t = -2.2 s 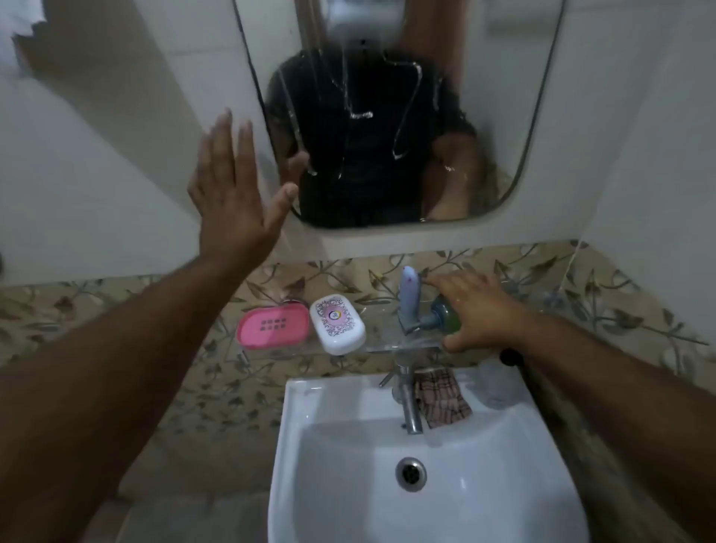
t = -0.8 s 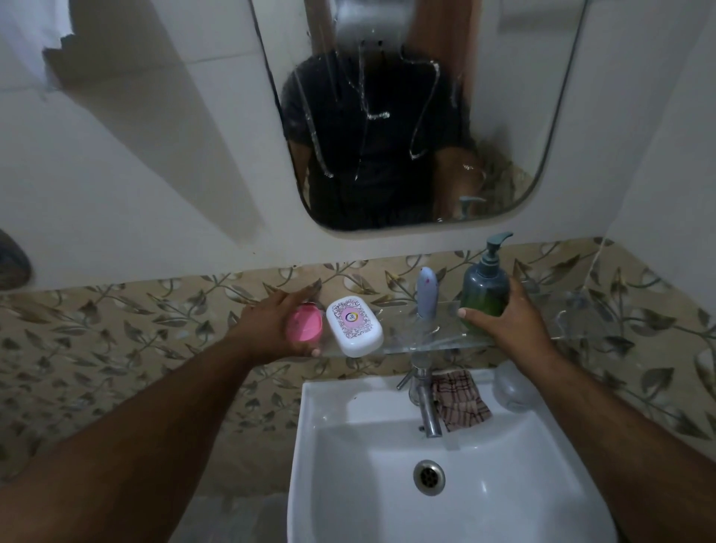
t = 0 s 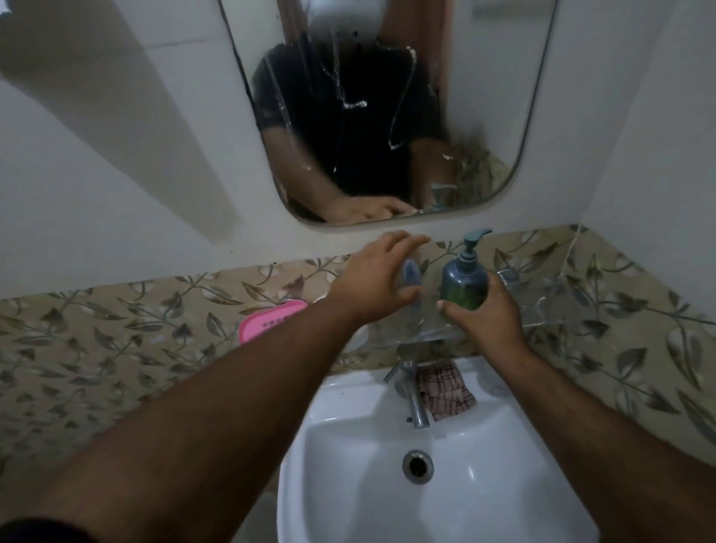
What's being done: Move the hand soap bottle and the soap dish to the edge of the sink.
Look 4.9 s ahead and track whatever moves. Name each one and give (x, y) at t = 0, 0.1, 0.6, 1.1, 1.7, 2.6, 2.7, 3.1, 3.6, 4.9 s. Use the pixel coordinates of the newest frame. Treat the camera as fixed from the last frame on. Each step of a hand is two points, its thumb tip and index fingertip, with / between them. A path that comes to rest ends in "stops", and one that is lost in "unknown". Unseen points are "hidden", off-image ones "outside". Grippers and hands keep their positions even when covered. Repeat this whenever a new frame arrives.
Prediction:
green hand soap pump bottle: (464, 280) (467, 280) (401, 431) (351, 380) stops
small lavender tube: (411, 280) (403, 301) (356, 447) (322, 387) (328, 386) (321, 385) stops
pink soap dish: (272, 322) (272, 322) (272, 322) (272, 322) (272, 322) (286, 318) (289, 317) (289, 322) (309, 303) (363, 422)
white patterned soap dish lid: (356, 337) (356, 337) (356, 337) (356, 337) (356, 337) (314, 309) (312, 310) (318, 313) (318, 291) (373, 421)
left hand: (420, 290)/(424, 235) (426, 295)/(440, 256) (344, 452)/(363, 440) (312, 395)/(323, 388) (319, 395)/(329, 378) (299, 322)/(289, 285) (302, 326)/(294, 286) (291, 350)/(289, 299) (316, 302)/(317, 283) (332, 451)/(333, 454)
right hand: (438, 305)/(470, 271) (440, 304)/(471, 270) (378, 473)/(395, 412) (344, 402)/(357, 381) (346, 397)/(359, 371) (309, 323)/(329, 284) (302, 322)/(327, 284) (311, 329)/(338, 294) (317, 298)/(333, 266) (353, 438)/(380, 423)

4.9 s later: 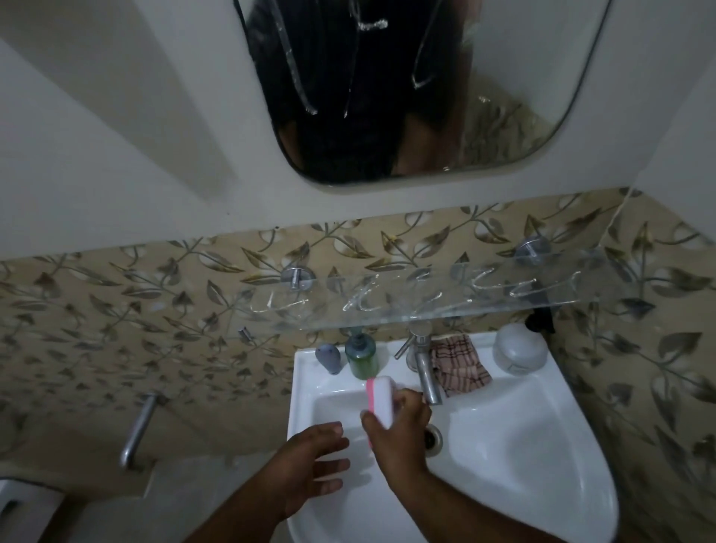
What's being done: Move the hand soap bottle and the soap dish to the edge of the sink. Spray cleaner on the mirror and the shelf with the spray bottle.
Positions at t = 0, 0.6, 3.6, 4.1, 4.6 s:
pink soap dish: (371, 397) (381, 356) (381, 360) (381, 360) hidden
white patterned soap dish lid: (384, 401) (392, 358) (392, 361) (392, 361) hidden
left hand: (339, 426)/(340, 428) (319, 436)/(320, 435) unknown
right hand: (361, 414)/(389, 399) (365, 376)/(399, 364) unknown

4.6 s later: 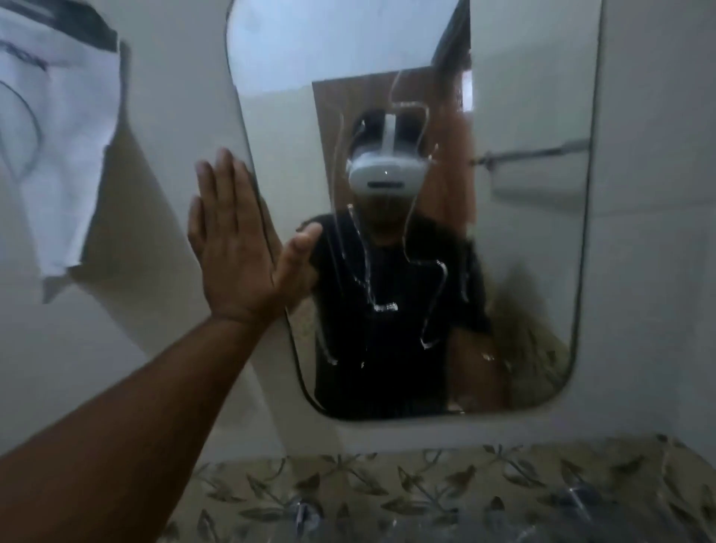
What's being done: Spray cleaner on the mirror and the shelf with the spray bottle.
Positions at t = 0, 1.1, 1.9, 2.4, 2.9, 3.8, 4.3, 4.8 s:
white spray bottle with black trigger: hidden hidden (498, 350) (516, 350) (527, 437) (565, 333) (572, 435) (577, 515)

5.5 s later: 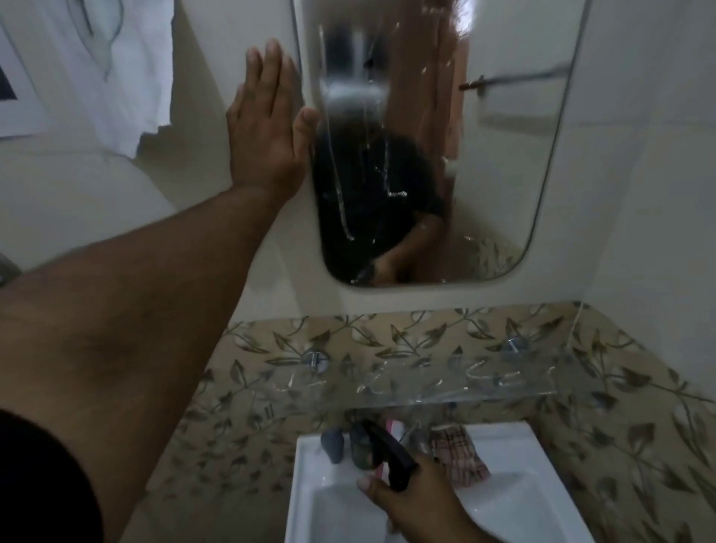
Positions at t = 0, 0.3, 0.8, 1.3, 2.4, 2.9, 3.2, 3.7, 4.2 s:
white spray bottle with black trigger: (394, 493) (345, 480) (371, 501) (372, 522) outside (490, 526) (540, 513) (600, 503) outside
left hand: (303, 108)/(278, 58) (300, 109)/(277, 59) (302, 353)/(278, 312) (274, 414)/(251, 368) (272, 247)/(238, 210) (272, 358)/(274, 363) (319, 353)/(313, 346) (439, 380)/(419, 354) (413, 403)/(395, 368)
right hand: (358, 480)/(363, 448) (311, 457)/(315, 403) (322, 427)/(333, 431) (315, 452)/(331, 459) (430, 468)/(442, 470) (446, 437)/(457, 441) (489, 424)/(502, 438) (553, 412)/(568, 433) (562, 476)/(575, 483)

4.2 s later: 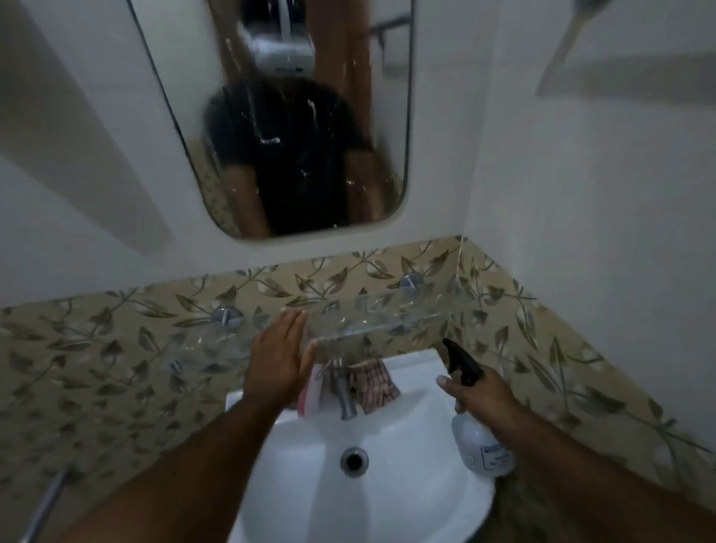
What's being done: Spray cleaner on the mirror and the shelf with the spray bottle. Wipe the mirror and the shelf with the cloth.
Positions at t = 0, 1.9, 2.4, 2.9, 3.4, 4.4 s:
white spray bottle with black trigger: (479, 429) (422, 353) (422, 353) hidden hidden hidden
pink checkered cloth: (375, 385) (380, 395) (366, 320) (346, 209) outside outside
left hand: (313, 338)/(300, 311) (386, 411)/(387, 409) unknown
right hand: (441, 378)/(452, 382) (397, 390)/(386, 396) unknown

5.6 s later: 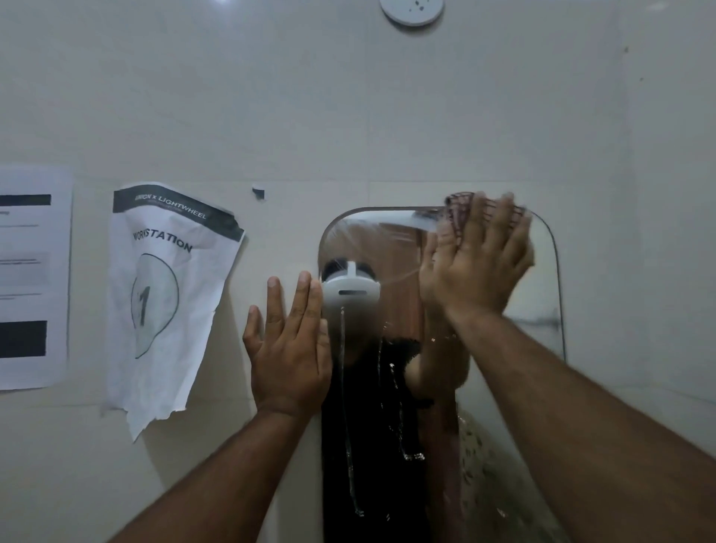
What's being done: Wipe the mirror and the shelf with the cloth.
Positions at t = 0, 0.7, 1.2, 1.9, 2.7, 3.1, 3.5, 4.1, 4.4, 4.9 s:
pink checkered cloth: (483, 224) (365, 331) (362, 501) (421, 468) (421, 427) outside (456, 277) (492, 379) (500, 497) outside
left hand: (316, 323)/(307, 282) (310, 329)/(311, 285) (314, 331)/(324, 294) (322, 325)/(324, 296) (321, 325)/(322, 297) (321, 325)/(322, 297) (321, 325)/(321, 299) (319, 325)/(320, 297) (317, 325)/(310, 284) (315, 346)/(302, 303)
right hand: (447, 228)/(483, 196) (338, 365)/(338, 315) (356, 504)/(338, 460) (438, 489)/(401, 464) (416, 488)/(388, 443) outside (460, 290)/(444, 259) (478, 415)/(468, 369) (492, 529)/(467, 488) outside

